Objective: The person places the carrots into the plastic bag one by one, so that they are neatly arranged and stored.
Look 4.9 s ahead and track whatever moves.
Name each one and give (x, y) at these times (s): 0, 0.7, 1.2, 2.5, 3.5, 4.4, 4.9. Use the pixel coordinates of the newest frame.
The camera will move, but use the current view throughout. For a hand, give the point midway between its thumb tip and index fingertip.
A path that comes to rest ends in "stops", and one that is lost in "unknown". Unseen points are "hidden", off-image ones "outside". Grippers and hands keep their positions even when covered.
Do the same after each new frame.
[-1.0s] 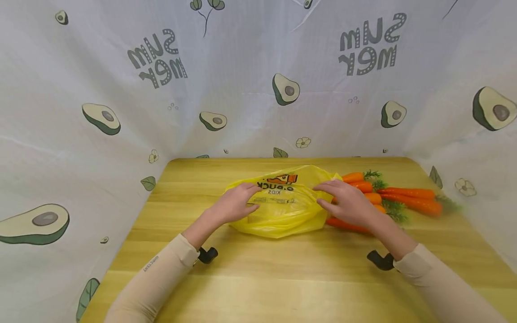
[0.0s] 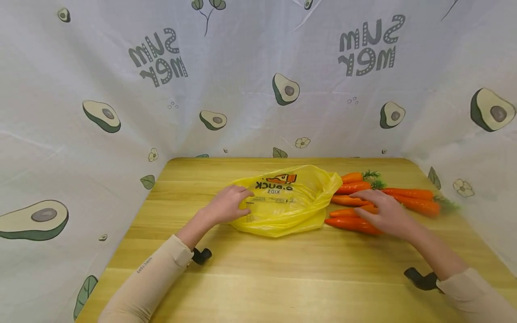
orange carrot with green top: (354, 224) (354, 224) (354, 224) (357, 225) (358, 225) (346, 208) (321, 194)
right hand: (363, 205) (375, 216) (383, 221) (379, 228) (380, 228) (369, 210) (342, 196)

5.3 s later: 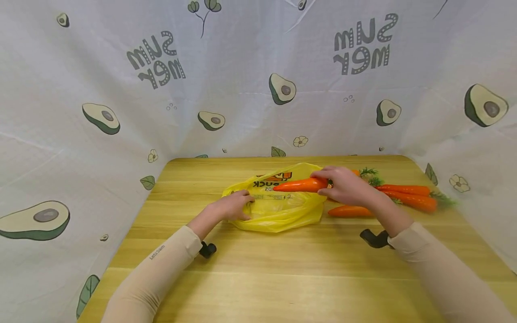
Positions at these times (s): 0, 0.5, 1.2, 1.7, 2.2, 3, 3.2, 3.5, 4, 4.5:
orange carrot with green top: (303, 186) (292, 184) (279, 185) stops
right hand: (324, 186) (313, 185) (300, 185) stops

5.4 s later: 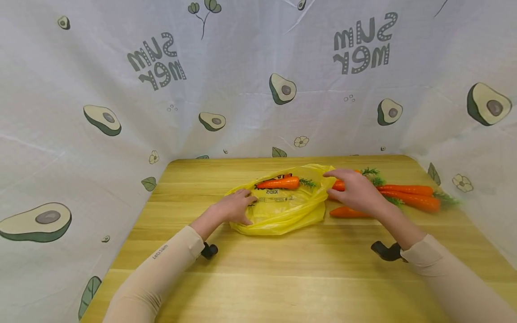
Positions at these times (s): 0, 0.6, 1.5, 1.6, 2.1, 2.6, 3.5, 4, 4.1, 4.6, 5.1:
right hand: (336, 185) (358, 194) (375, 205) (375, 206) (379, 210) stops

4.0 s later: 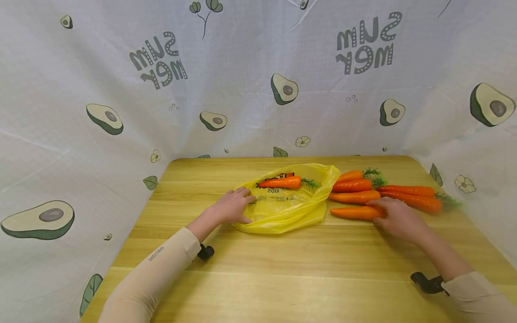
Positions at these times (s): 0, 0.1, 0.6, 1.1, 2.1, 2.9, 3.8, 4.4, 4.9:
orange carrot with green top: (359, 213) (359, 213) (359, 213) (359, 212) (361, 212) (357, 201) (332, 187) (306, 181) (288, 182)

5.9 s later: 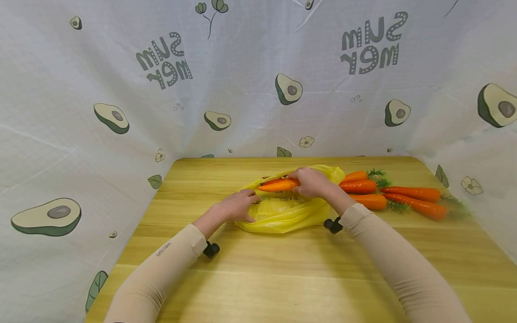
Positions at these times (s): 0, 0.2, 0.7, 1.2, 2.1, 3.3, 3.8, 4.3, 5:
right hand: (300, 185) (301, 186) (302, 189) (303, 189) (317, 185) (366, 191) (375, 196) (380, 203) (382, 203)

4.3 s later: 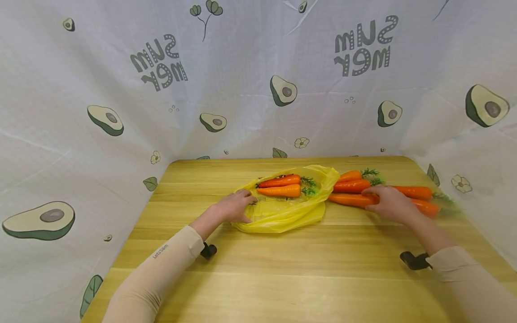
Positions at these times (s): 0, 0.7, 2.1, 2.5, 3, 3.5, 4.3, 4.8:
orange carrot with green top: (355, 200) (355, 200) (364, 189) (370, 183) (367, 178) (358, 177) (333, 178) (311, 180)
right hand: (374, 202) (376, 202) (386, 194) (388, 188) (389, 182) (378, 181) (353, 181) (334, 181)

